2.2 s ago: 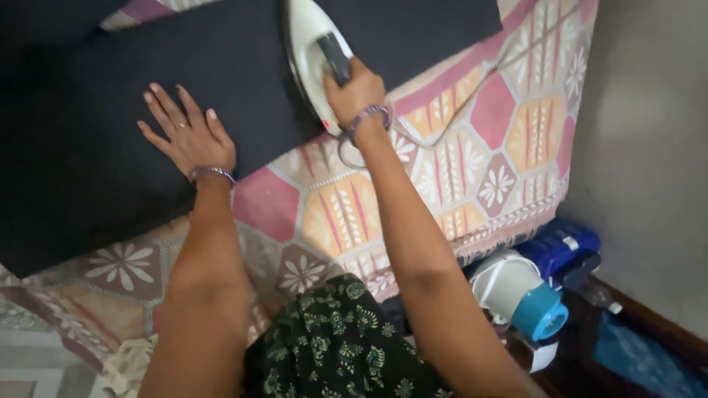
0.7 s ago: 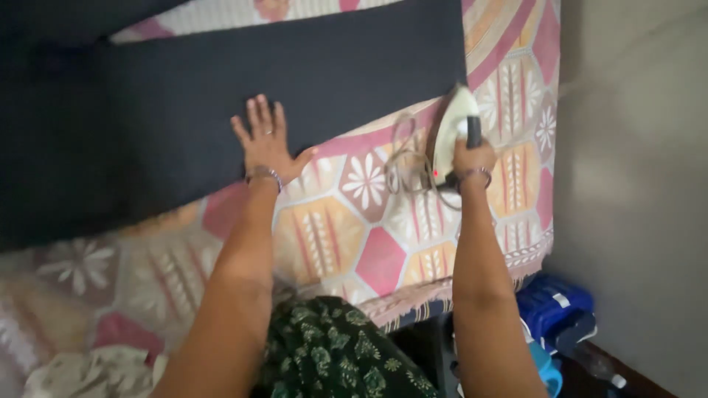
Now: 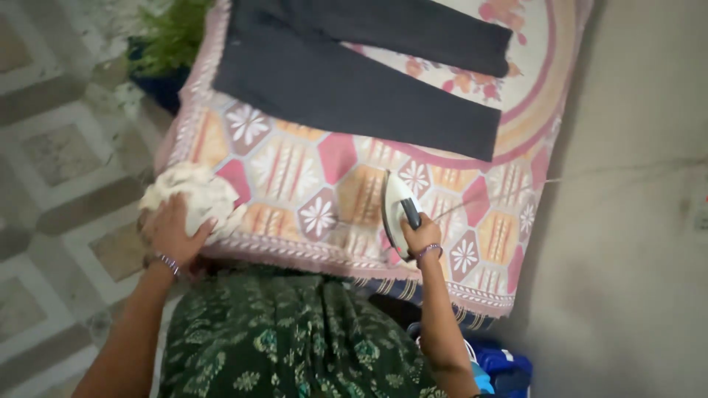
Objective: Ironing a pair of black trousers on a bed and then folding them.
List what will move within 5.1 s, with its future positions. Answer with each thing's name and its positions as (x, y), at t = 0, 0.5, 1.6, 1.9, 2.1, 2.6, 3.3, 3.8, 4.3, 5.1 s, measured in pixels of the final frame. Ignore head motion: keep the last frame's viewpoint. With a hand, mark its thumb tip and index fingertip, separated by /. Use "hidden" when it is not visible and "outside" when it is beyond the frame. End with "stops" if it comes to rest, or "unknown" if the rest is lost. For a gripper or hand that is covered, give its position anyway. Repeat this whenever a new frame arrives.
white electric iron with black handle: (400, 214) (292, 206) outside outside outside outside outside (440, 21) (461, 52) (438, 47)
left hand: (213, 225)/(181, 194) (5, 275)/outside outside outside outside outside outside (444, 2)/(454, 3) (432, 13)/(445, 10) (416, 22)/(434, 22)
right hand: (402, 220)/(412, 224) (296, 212)/(311, 210) outside outside outside outside outside/(359, 1) (439, 16)/(431, 26) (468, 60)/(462, 65) (436, 43)/(430, 60)

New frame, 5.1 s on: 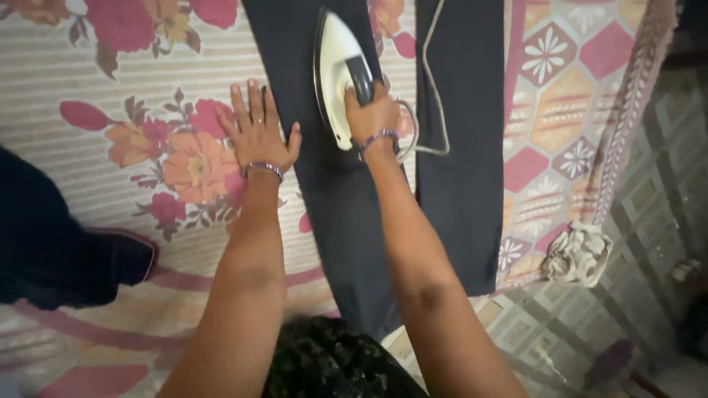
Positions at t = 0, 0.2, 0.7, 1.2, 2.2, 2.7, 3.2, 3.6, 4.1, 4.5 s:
white electric iron with black handle: (342, 77) (341, 10) (347, 15) (358, 113) (335, 77) outside (352, 121) (368, 152) (359, 81) (349, 216)
left hand: (296, 126)/(264, 88) (298, 129)/(268, 91) (300, 129)/(270, 91) (297, 126)/(267, 86) (293, 123)/(266, 85) (299, 126)/(271, 87) (288, 116)/(262, 84) (286, 116)/(261, 84) (289, 114)/(262, 78) (288, 129)/(254, 101)
right hand: (349, 89)/(373, 84) outside outside/(371, 4) (365, 128)/(377, 131) (340, 88)/(353, 87) outside (357, 135)/(370, 136) (374, 169)/(384, 167) (366, 68)/(381, 70) (353, 231)/(362, 227)

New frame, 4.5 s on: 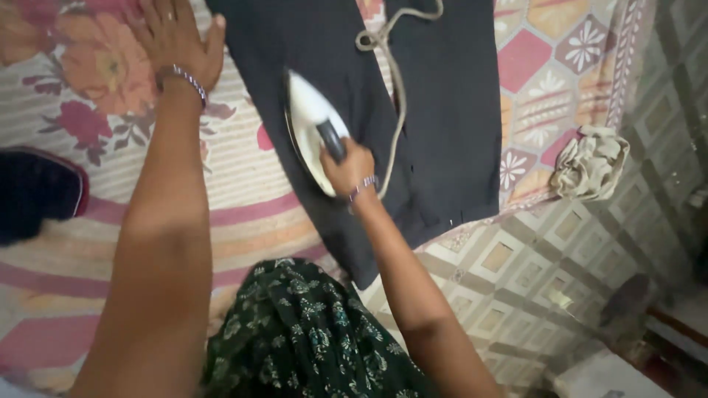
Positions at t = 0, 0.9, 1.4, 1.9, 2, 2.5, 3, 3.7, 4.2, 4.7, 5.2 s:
white electric iron with black handle: (316, 133) (265, 58) (351, 181) (357, 43) (350, 39) (361, 166) (357, 195) (335, 221) (382, 218) (379, 147) (381, 215)
left hand: (221, 21)/outside (236, 122)/(180, 86) (307, 166)/(246, 129) (305, 166)/(245, 137) (306, 165)/(246, 136) (302, 162)/(239, 126) (318, 220)/(297, 210) (296, 238)/(293, 230) (329, 246)/(326, 214) (328, 248)/(324, 215) (317, 212)/(279, 181)
right hand: (322, 149)/(334, 146) (268, 65)/(287, 54) (356, 196)/(366, 195) (360, 31)/(377, 27) (360, 16)/(371, 24) (365, 183)/(374, 176) (364, 212)/(374, 203) (342, 235)/(351, 222) (382, 231)/(391, 230) (381, 152)/(392, 148) (382, 228)/(391, 221)

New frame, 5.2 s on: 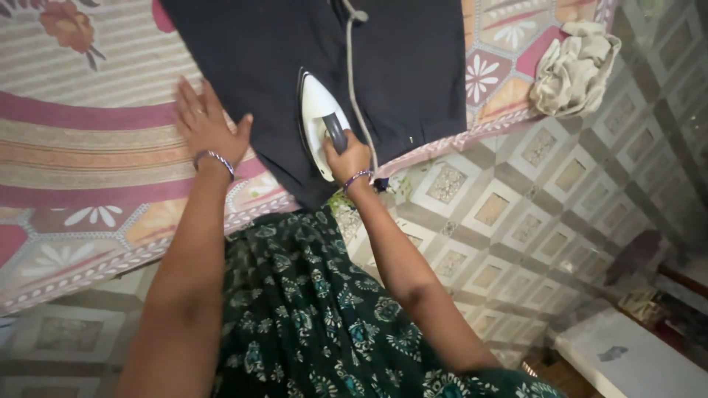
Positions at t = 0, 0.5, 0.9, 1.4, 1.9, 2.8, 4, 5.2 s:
white electric iron with black handle: (325, 124) outside outside (223, 3) outside outside hidden outside
left hand: (251, 118)/(201, 79) (216, 43)/(123, 15) (207, 36)/(132, 18) outside outside outside outside outside
right hand: (325, 137)/(338, 132) outside outside (232, 25)/(248, 18) outside outside unknown

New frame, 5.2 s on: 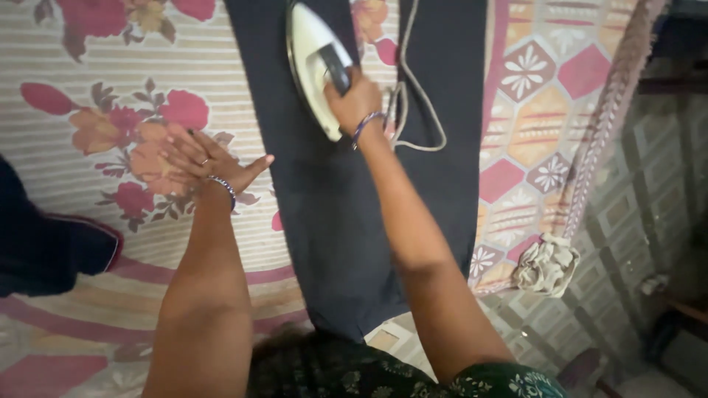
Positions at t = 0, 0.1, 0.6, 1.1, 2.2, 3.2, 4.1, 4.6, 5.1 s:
white electric iron with black handle: (321, 69) (319, 91) (375, 170) (559, 175) hidden hidden hidden hidden hidden
black trousers: (365, 155) (365, 155) (365, 155) (365, 155) (309, 177) (292, 207) (348, 294) (360, 394) outside
left hand: (272, 161)/(193, 131) (271, 161)/(193, 132) (262, 156)/(182, 129) (242, 154)/(164, 124) (300, 289)/(279, 277) outside outside outside outside
right hand: (327, 83)/(344, 75) (327, 105)/(342, 98) (394, 166)/(387, 167) (520, 162)/(542, 157) (434, 274)/(459, 282) outside outside outside outside

